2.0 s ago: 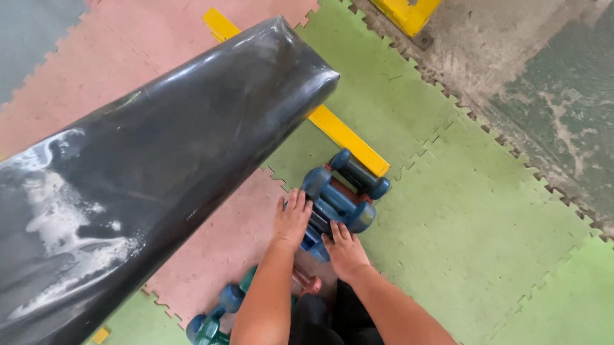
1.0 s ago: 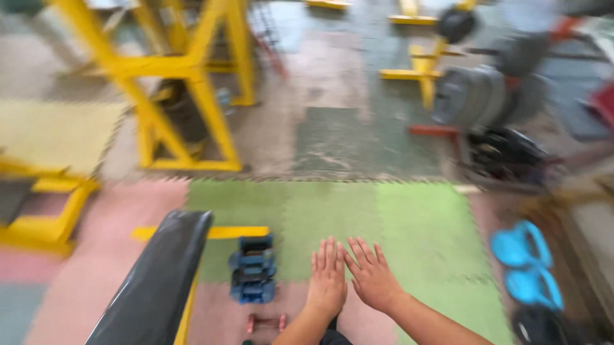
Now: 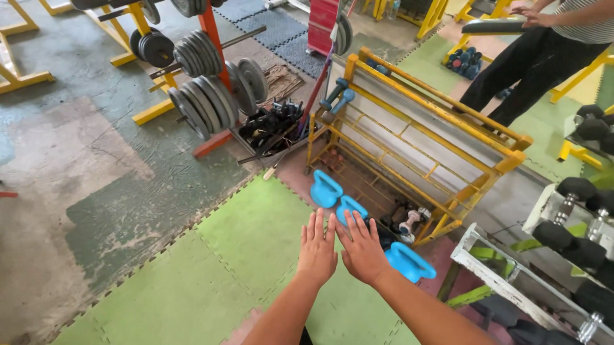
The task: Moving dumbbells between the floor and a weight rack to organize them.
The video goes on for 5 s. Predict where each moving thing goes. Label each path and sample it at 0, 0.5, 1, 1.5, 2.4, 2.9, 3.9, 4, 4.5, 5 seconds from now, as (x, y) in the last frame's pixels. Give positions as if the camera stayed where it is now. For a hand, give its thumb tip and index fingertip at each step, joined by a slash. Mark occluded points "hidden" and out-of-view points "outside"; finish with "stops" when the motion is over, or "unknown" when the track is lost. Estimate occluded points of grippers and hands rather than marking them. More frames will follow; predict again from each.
dark teal dumbbell: (333, 94) (333, 94) (333, 94) (333, 94) (328, 99) (281, 122) (183, 266) (170, 275) (104, 309) outside
left hand: (335, 254)/(331, 214) (337, 185)/(338, 153) (334, 144)/(329, 116) (338, 117)/(326, 99) (327, 113)/(323, 107) (281, 136)/(275, 133) (199, 280)/(187, 283) (186, 287)/(174, 290) (129, 319)/(119, 321) outside
right hand: (345, 252)/(337, 221) (348, 183)/(341, 159) (341, 142)/(333, 119) (341, 111)/(331, 98) (335, 98)/(331, 97) (287, 118)/(281, 120) (185, 251)/(178, 260) (175, 257)/(164, 267) (120, 288)/(109, 298) (86, 334)/(69, 344)

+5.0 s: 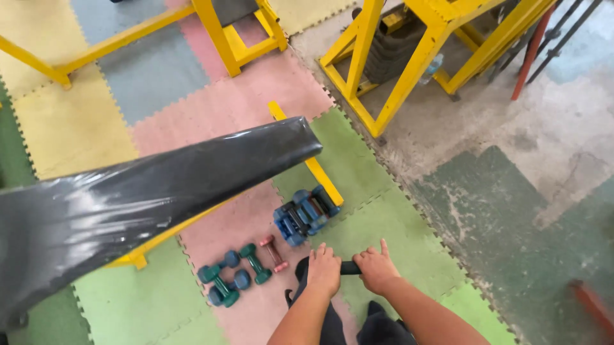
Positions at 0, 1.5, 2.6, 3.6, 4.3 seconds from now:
dark teal dumbbell: (349, 267) (319, 184) (349, 214) stops
left hand: (333, 268)/(336, 264) (309, 184)/(313, 174) (388, 338)/(426, 310) outside outside
right hand: (363, 282)/(358, 265) (323, 198)/(324, 183) (390, 344)/(426, 325) outside outside

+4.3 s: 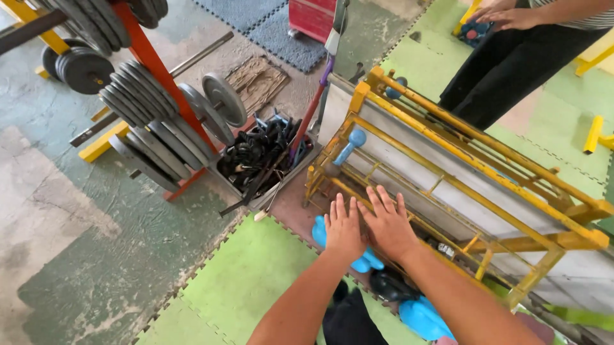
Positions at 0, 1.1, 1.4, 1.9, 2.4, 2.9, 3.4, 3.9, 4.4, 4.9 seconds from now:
light blue dumbbell: (344, 153) (338, 158) (324, 183) (258, 292) outside outside outside outside outside outside
left hand: (365, 237)/(351, 198) (333, 179)/(330, 167) (322, 206)/(315, 195) (274, 311)/(263, 304) outside outside outside outside outside outside
right hand: (369, 231)/(359, 201) (348, 149)/(343, 148) (338, 177)/(326, 175) (261, 269)/(251, 279) outside outside outside outside outside outside

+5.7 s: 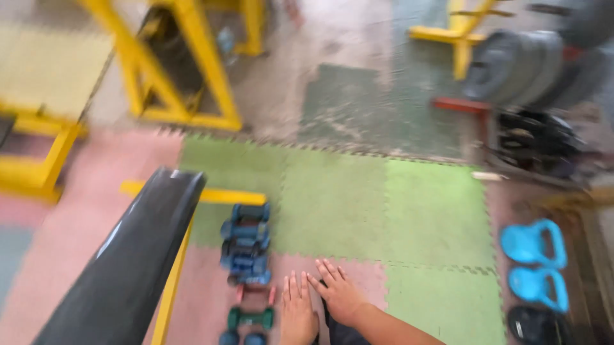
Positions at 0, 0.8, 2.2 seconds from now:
left hand: (311, 311)/(302, 271) outside outside
right hand: (327, 298)/(309, 273) outside outside

